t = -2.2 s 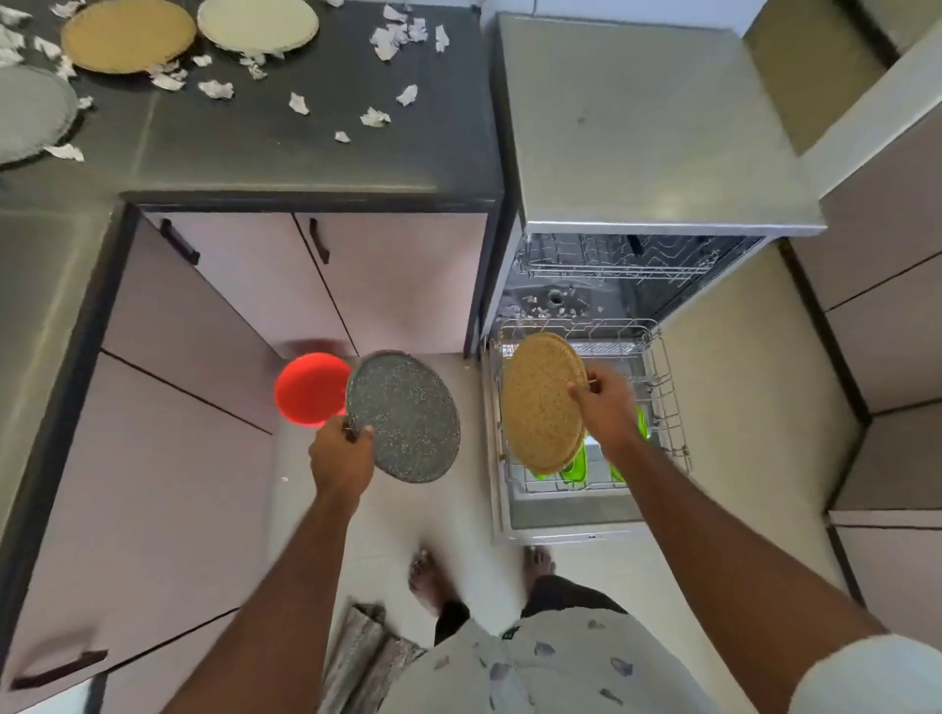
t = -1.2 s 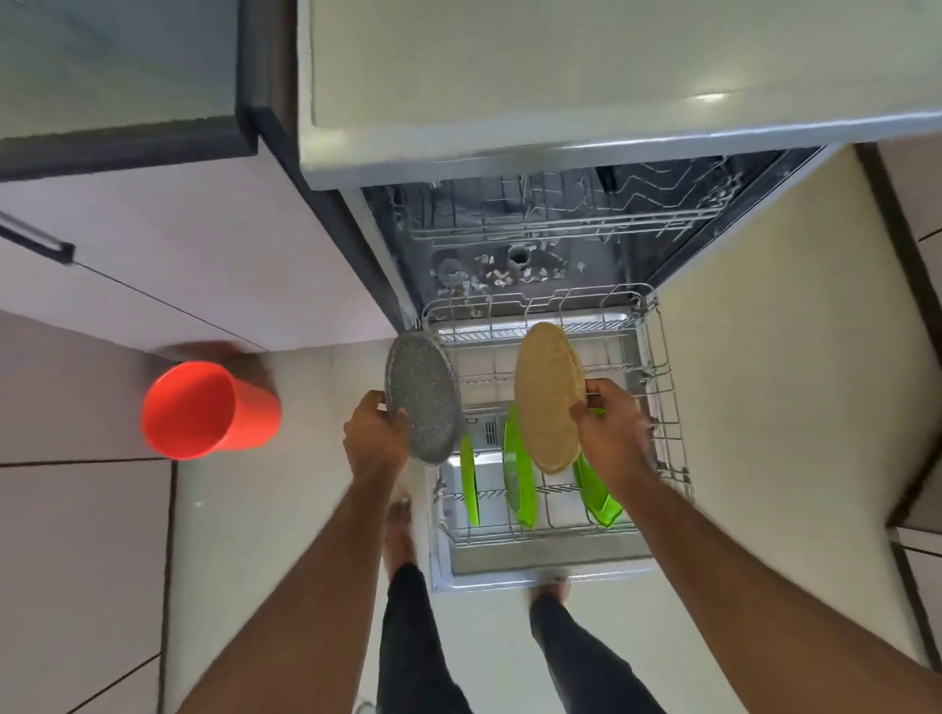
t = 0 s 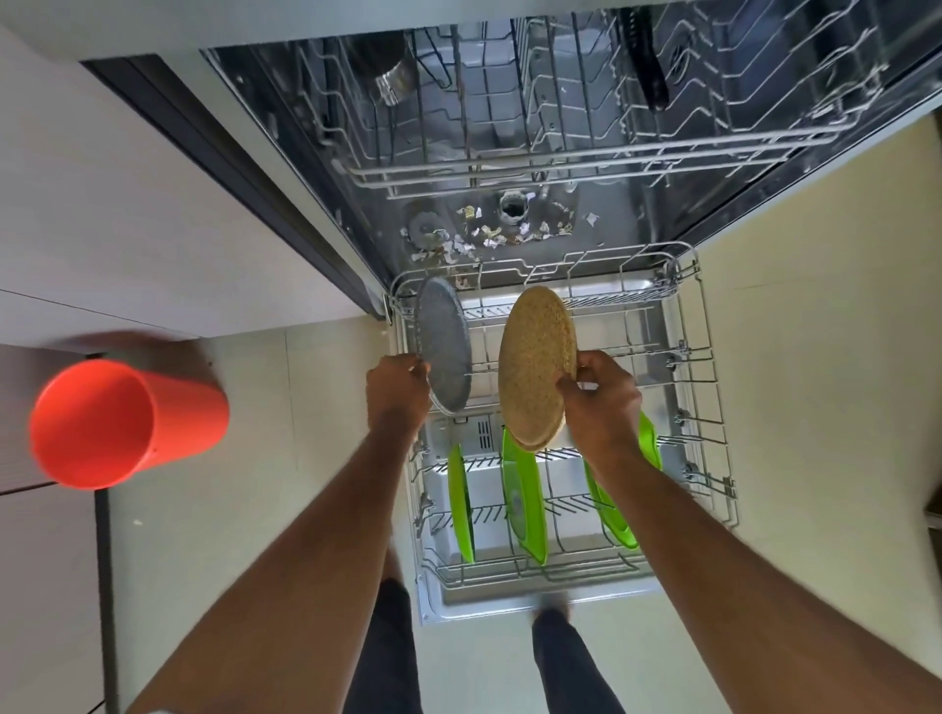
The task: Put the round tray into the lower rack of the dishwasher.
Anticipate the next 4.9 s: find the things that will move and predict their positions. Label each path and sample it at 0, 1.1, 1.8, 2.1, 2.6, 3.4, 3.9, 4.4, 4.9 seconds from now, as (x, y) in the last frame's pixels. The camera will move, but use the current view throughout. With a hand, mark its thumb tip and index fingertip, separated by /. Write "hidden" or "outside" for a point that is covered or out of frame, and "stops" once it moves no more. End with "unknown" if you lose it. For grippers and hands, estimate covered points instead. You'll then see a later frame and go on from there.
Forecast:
tan speckled round tray: (536, 368) (485, 334) hidden hidden hidden hidden hidden hidden hidden
left hand: (427, 366)/(430, 371) (407, 367)/(405, 373) (201, 424)/(210, 440) unknown
right hand: (561, 377)/(564, 364) (449, 346)/(479, 327) (379, 341)/(376, 358) outside unknown

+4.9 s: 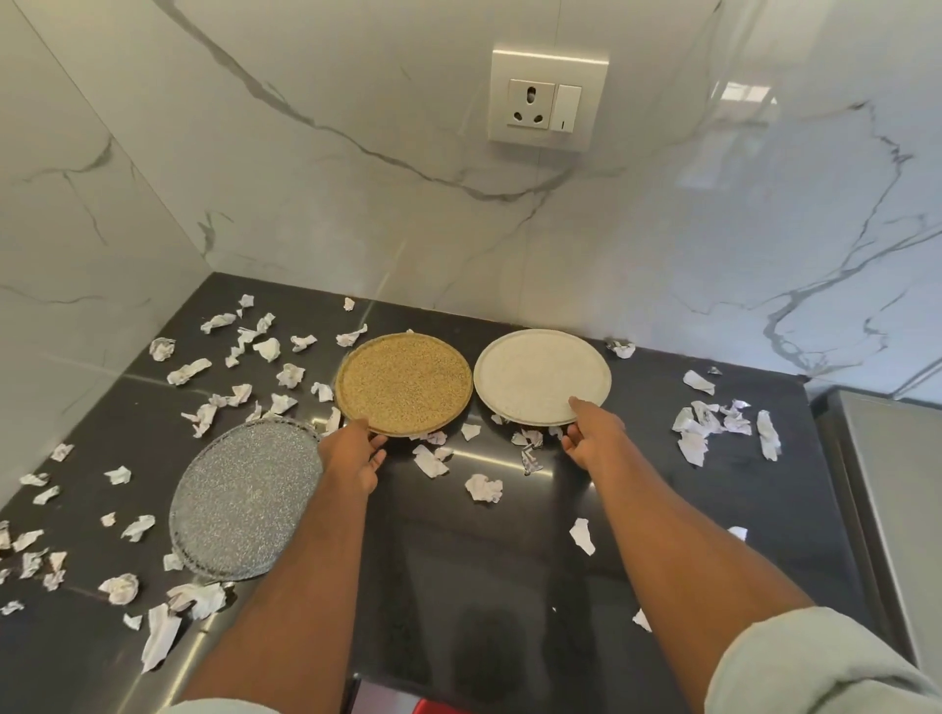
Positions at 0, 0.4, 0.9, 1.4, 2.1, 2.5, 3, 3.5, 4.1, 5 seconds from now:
tan speckled round tray: (403, 384) (400, 380) (391, 451) (434, 635) outside outside outside outside outside outside
cream round tray: (542, 377) (546, 375) (553, 422) (661, 632) outside outside outside outside outside outside
left hand: (369, 420)/(370, 420) (374, 407)/(374, 408) (351, 493)/(354, 494) (369, 713)/outside outside outside outside outside outside outside
right hand: (566, 402)/(572, 411) (575, 396)/(580, 405) (597, 442)/(594, 448) (731, 694)/(718, 711) outside outside outside outside outside outside

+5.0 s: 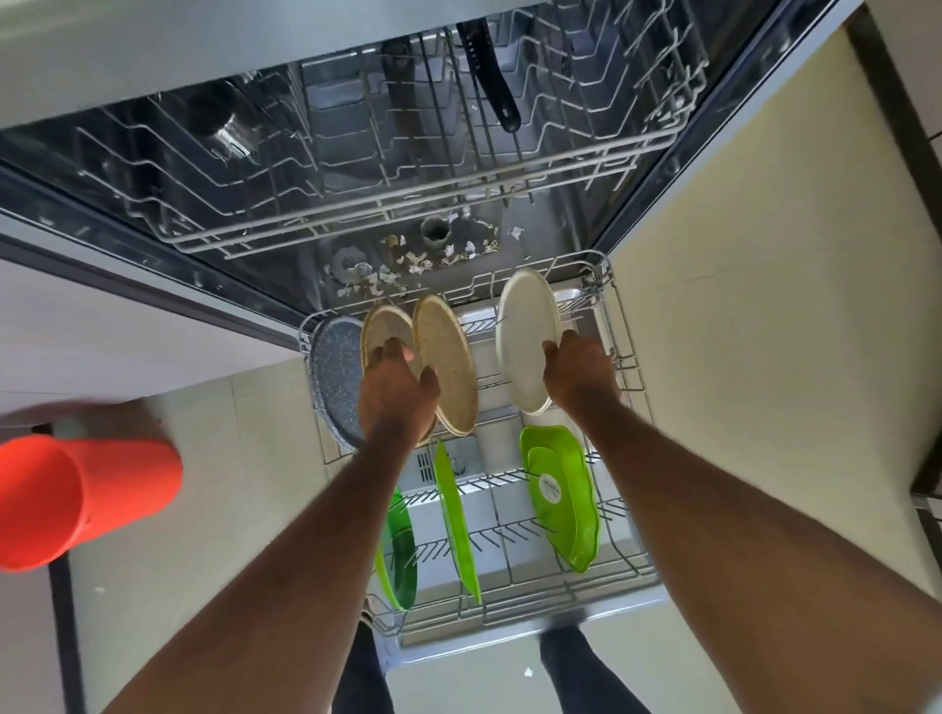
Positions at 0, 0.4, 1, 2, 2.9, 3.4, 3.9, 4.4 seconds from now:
left hand: (432, 362)/(409, 353) (429, 381)/(424, 373) (112, 444)/(153, 457) unknown
right hand: (549, 342)/(564, 348) (538, 385)/(585, 334) (360, 365)/(357, 321) unknown

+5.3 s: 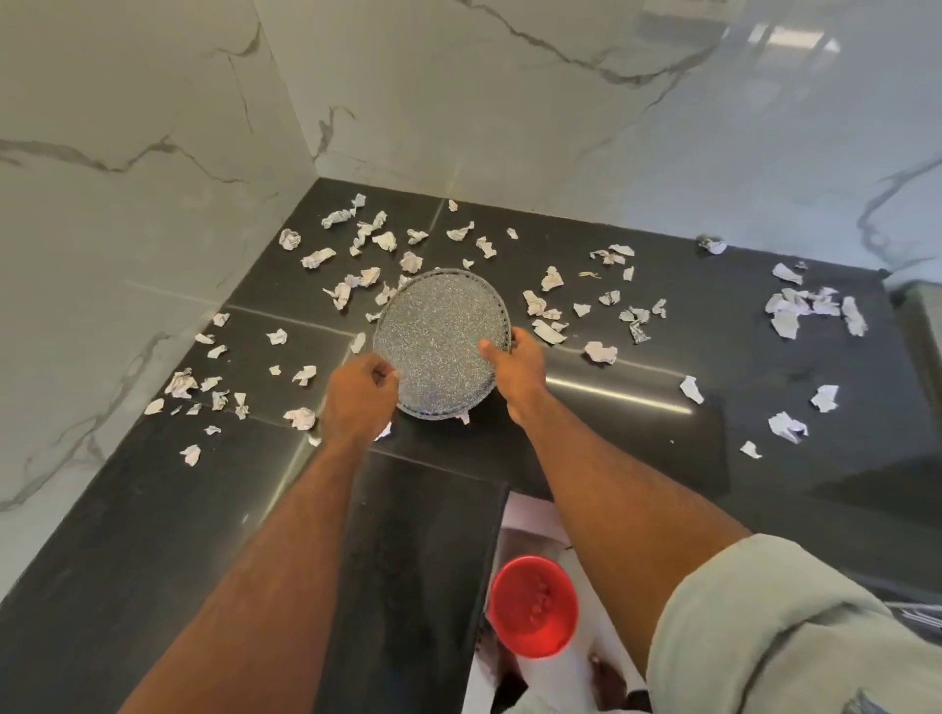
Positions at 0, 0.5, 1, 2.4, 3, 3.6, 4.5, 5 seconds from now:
grey speckled round tray: (442, 343) (629, 440) (873, 683) outside outside outside outside outside
left hand: (390, 375)/(392, 378) (570, 473)/(563, 474) (804, 699)/(802, 700) outside outside outside outside outside
right hand: (477, 345)/(486, 333) (708, 423)/(695, 417) outside outside outside outside outside outside

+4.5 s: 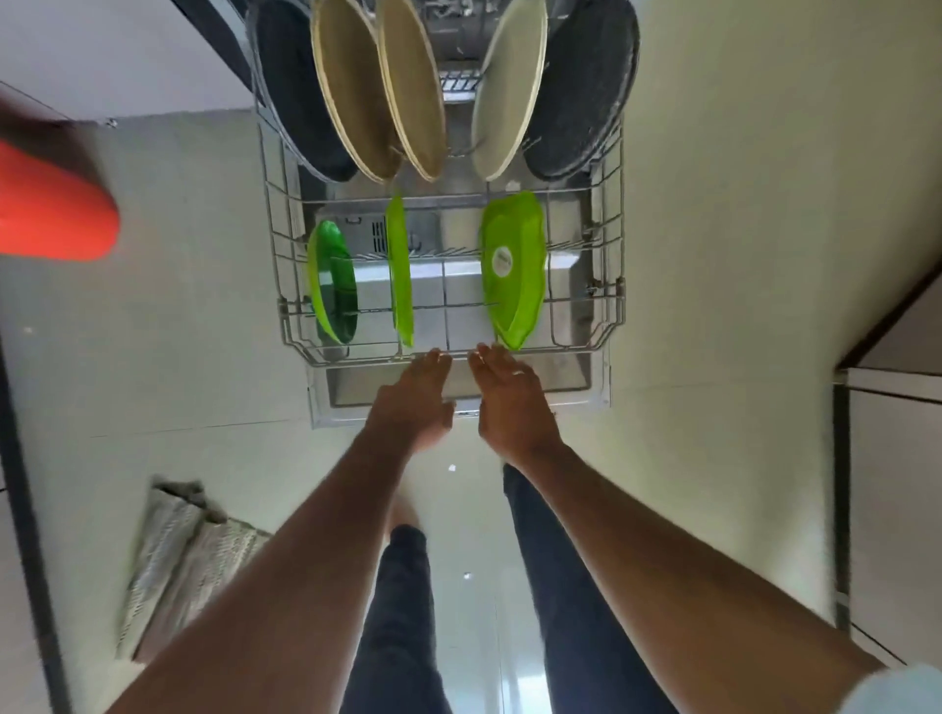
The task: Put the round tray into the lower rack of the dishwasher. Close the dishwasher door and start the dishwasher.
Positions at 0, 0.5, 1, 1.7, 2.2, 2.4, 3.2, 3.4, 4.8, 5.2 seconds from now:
grey speckled round tray: (299, 85) (299, 85) outside outside hidden hidden hidden hidden hidden hidden
tan speckled round tray: (355, 84) (355, 84) outside outside hidden hidden hidden hidden hidden hidden
tan speckled round tray: (411, 82) (411, 82) outside outside hidden hidden hidden hidden hidden hidden
cream round tray: (509, 84) (509, 84) outside outside hidden hidden hidden hidden hidden hidden
grey speckled round tray: (583, 85) (583, 85) outside outside hidden hidden hidden hidden hidden hidden
lower wire dishwasher rack: (445, 191) (441, 193) (434, 85) outside outside outside outside stops
left hand: (451, 397)/(445, 348) (443, 419)/(438, 354) (433, 319)/(429, 245) (418, 138)/(418, 52) (402, 61)/outside (393, 44)/outside (412, 200)/(403, 164) (413, 288)/(403, 263) (402, 418)/(433, 421) (445, 465)/(425, 436)
right hand: (493, 404)/(477, 357) (462, 415)/(472, 354) (459, 308)/(468, 244) (456, 129)/(455, 42) (444, 52)/outside (446, 33)/outside (458, 215)/(439, 169) (459, 298)/(443, 262) (468, 433)/(464, 420) (475, 462)/(470, 443)

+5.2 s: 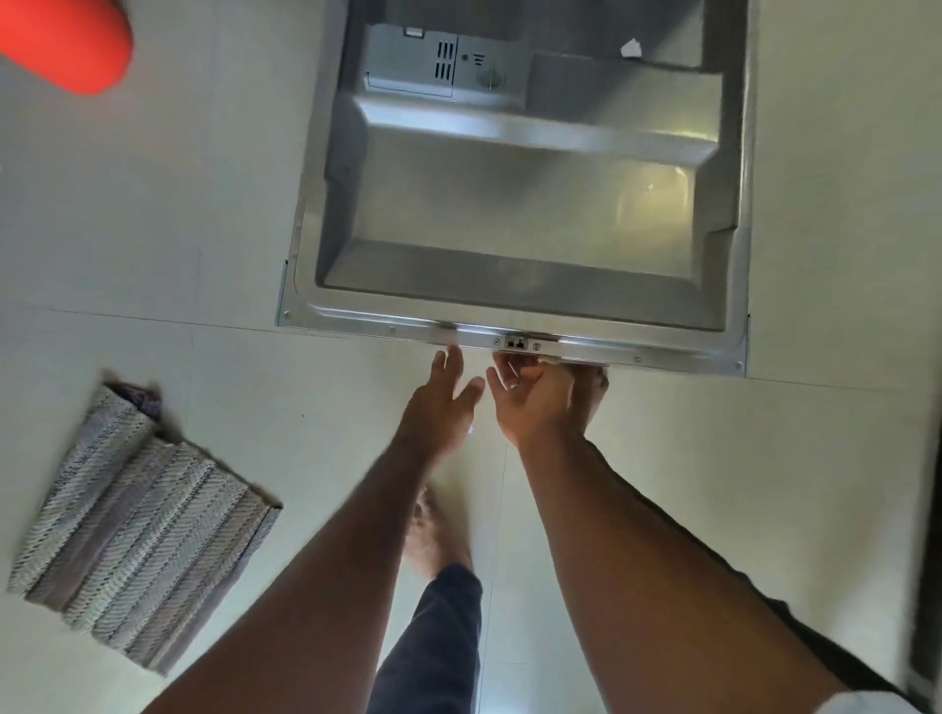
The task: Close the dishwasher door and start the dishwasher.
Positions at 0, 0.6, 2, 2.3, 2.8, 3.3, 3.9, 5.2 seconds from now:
stainless steel dishwasher door: (530, 147) outside outside outside outside outside hidden hidden
left hand: (489, 377)/(462, 346) outside unknown
right hand: (525, 391)/(524, 360) (742, 13)/outside unknown

